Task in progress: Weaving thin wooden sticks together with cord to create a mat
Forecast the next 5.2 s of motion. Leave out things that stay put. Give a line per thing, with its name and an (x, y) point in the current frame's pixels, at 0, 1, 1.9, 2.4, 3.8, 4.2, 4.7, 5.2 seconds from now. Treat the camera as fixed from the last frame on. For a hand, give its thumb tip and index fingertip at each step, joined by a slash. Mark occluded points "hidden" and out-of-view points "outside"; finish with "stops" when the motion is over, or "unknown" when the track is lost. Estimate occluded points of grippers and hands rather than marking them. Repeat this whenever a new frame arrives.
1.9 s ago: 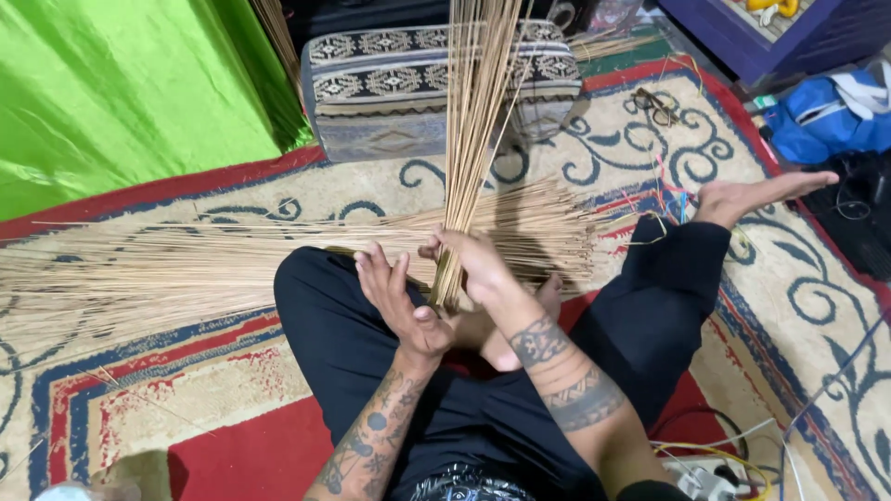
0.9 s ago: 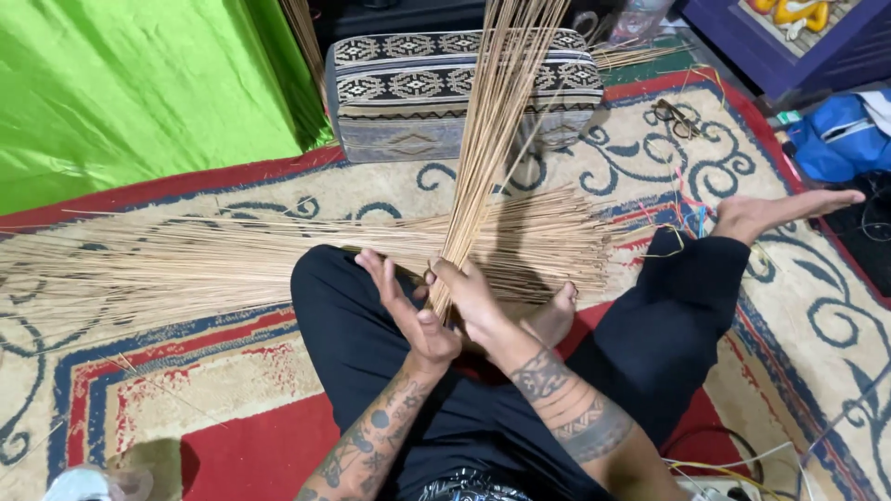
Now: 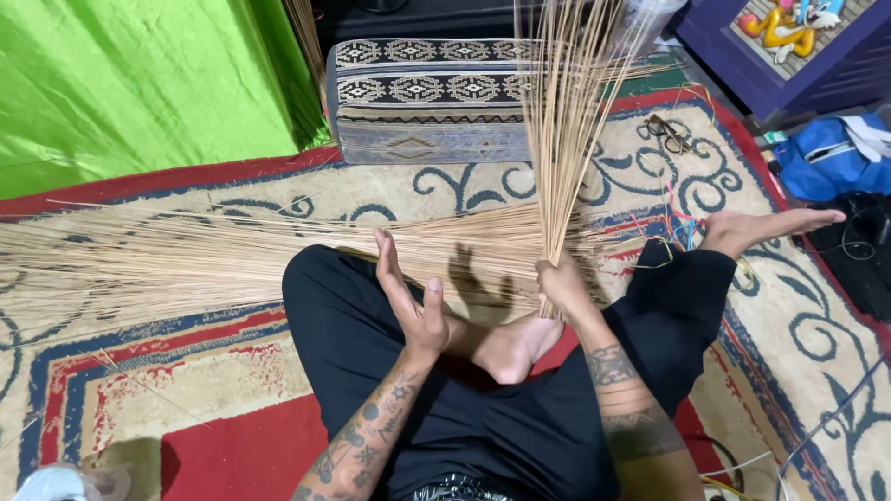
bundle of thin wooden sticks: (562, 139) (585, 197) (579, 229) stops
single thin wooden stick: hidden hidden (446, 280) (455, 292) (459, 267) (478, 266) (479, 276) (413, 345)
left hand: (436, 277)/(386, 240) (458, 274)/(462, 273) (419, 296)/(421, 274) (470, 305)/(484, 281) (307, 237)/(338, 236) (280, 259)/(287, 244) (306, 257)/(316, 242) (315, 261)/(321, 247)
right hand: (543, 254)/(541, 258) (633, 382)/(655, 364) (526, 270)/(517, 261) (534, 289)/(519, 291) (644, 260)/(623, 268) (676, 267)/(659, 279) (527, 288)/(518, 281) (385, 360)/(373, 358)

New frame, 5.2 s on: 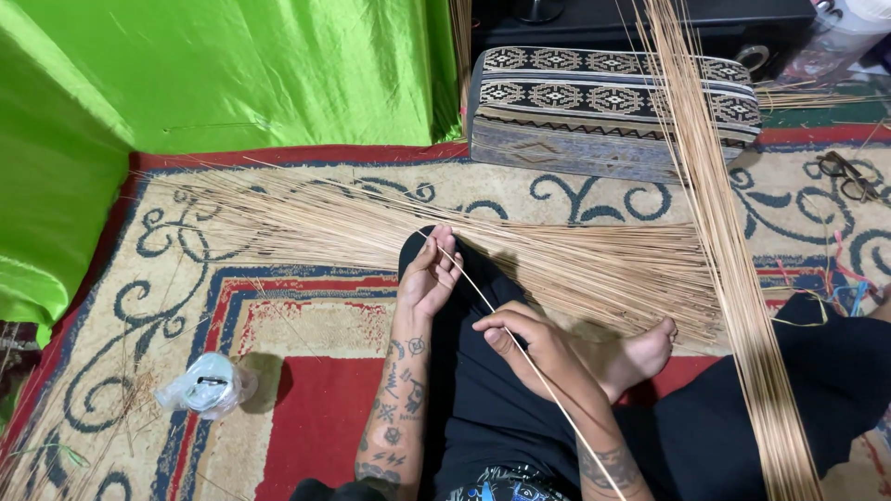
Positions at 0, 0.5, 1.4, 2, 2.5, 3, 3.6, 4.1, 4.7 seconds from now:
single thin wooden stick: (508, 331) (494, 337) (509, 316) (507, 322) (519, 315) (521, 319) (536, 313) (529, 323) (524, 299)
left hand: (432, 239)/(439, 228) (429, 237)/(435, 232) (454, 246)/(460, 238) (444, 246)/(456, 245) (461, 253)/(464, 245) (459, 256)/(466, 246) (465, 249)/(475, 242) (446, 244)/(458, 239) (434, 241)/(452, 239)
right hand: (487, 330)/(476, 327) (475, 334)/(465, 334) (488, 313)/(483, 308) (495, 306)/(483, 304) (503, 305)/(487, 301) (500, 312)/(485, 301) (529, 303)/(508, 292) (515, 312)/(504, 320) (563, 298)/(526, 305)

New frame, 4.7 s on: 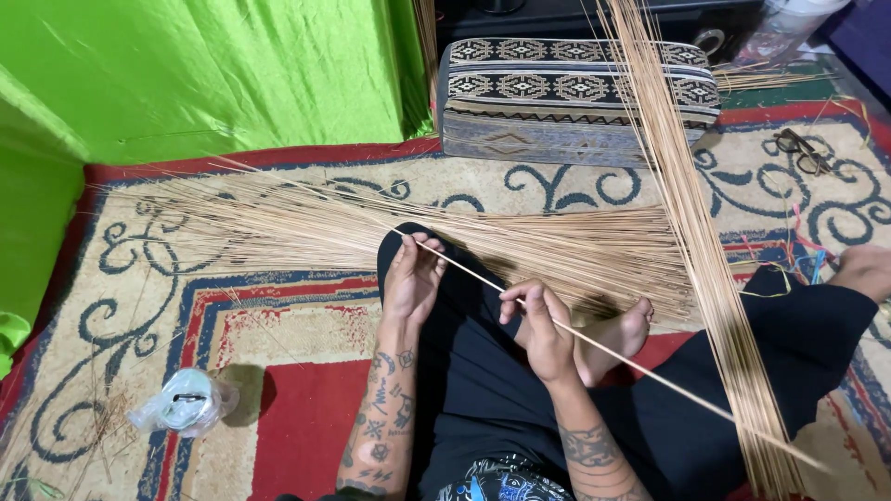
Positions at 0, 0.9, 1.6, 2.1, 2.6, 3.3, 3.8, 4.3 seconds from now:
single thin wooden stick: (501, 289) (485, 268) (460, 267) (266, 230) (669, 197) (712, 276) (692, 290) (658, 220)
left hand: (408, 237)/(426, 235) (452, 248)/(467, 235) (436, 245)/(441, 251) (404, 241)/(408, 238) (530, 317)/(538, 293) (491, 276)/(481, 262) (452, 259)/(455, 249) (515, 314)/(514, 305)
right hand: (538, 287)/(503, 296) (596, 275)/(534, 271) (587, 284)/(541, 268) (502, 304)/(510, 276) (565, 271)/(562, 253) (573, 271)/(575, 269) (581, 268)/(576, 261) (650, 284)/(656, 272)

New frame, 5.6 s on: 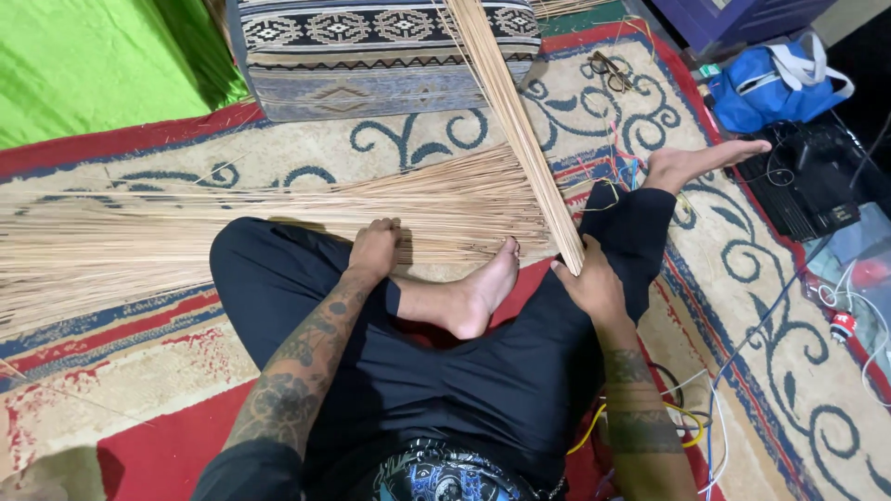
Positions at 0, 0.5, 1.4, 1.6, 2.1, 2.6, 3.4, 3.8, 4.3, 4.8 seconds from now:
bundle of thin wooden sticks: (510, 118) (521, 161) stops
single thin wooden stick: hidden hidden (401, 257) (411, 274) (392, 287) (376, 295) (370, 297) (367, 300) (369, 304) (361, 313)
left hand: (396, 247)/(399, 241) (368, 228)/(374, 216) (320, 234)/(334, 224) (386, 238)/(402, 226) (289, 234)/(304, 222) (305, 234)/(312, 231) (282, 239)/(287, 223) (307, 248)/(317, 229) (322, 267)/(334, 256) (238, 243)/(276, 222)
right hand: (557, 262)/(585, 238) (542, 259)/(574, 239) (461, 265)/(444, 266) (427, 287)/(401, 292) (428, 294)/(411, 290) (409, 314)/(399, 303) (410, 324)/(387, 320) (410, 332)/(377, 323) (413, 331)/(378, 322) (416, 323)/(389, 331)

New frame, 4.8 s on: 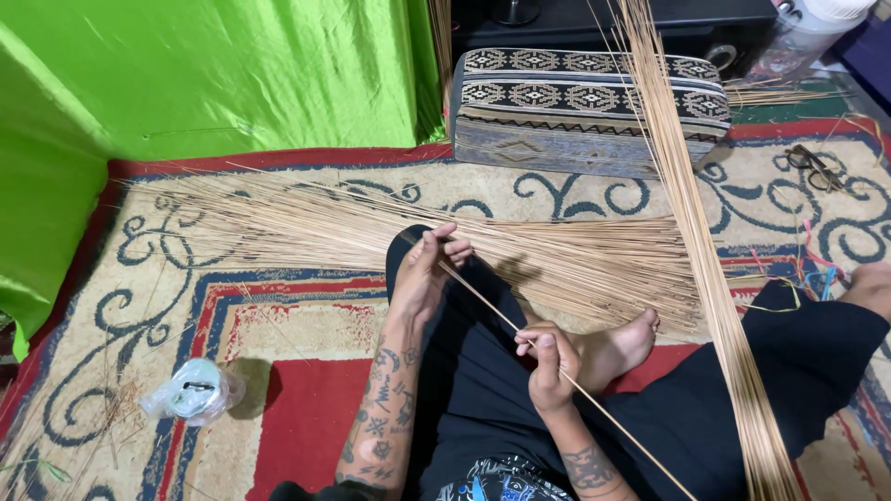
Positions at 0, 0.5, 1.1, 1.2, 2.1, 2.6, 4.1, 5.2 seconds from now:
single thin wooden stick: (501, 315) (514, 309) (517, 310) (524, 305) (522, 307) (501, 285) (710, 404) (535, 356)
left hand: (428, 233)/(455, 227) (479, 259)/(477, 269) (472, 266)/(479, 261) (440, 249)/(447, 255) (488, 276)/(490, 272) (493, 280)/(496, 269) (505, 295)/(518, 280) (484, 279)/(492, 276)
right hand: (548, 335)/(521, 337) (546, 334)/(522, 333) (541, 329)/(531, 318) (554, 325)/(540, 311) (550, 320)/(534, 308) (557, 306)/(534, 301) (531, 316)/(537, 306) (508, 334)/(501, 322)

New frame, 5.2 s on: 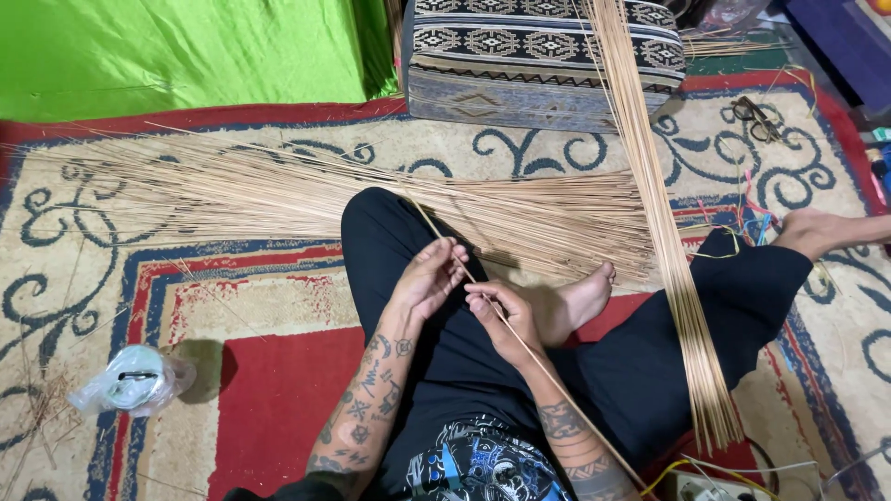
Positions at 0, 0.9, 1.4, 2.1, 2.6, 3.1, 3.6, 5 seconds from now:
single thin wooden stick: (501, 317) (535, 323) (521, 309) (526, 312) (529, 311) (585, 268) (732, 267) hidden
left hand: (447, 243)/(456, 239) (443, 247)/(451, 237) (445, 244)/(461, 235) (430, 243)/(451, 220) (434, 242)/(439, 233) (344, 224)/(351, 215) (477, 282)/(480, 291) (480, 220)/(485, 220)
right hand: (474, 298)/(466, 286) (498, 288)/(480, 286) (504, 285)/(481, 288) (512, 285)/(483, 282) (504, 284)/(489, 280) (593, 262)/(584, 257) (598, 266)/(586, 252) (542, 286)/(540, 274)

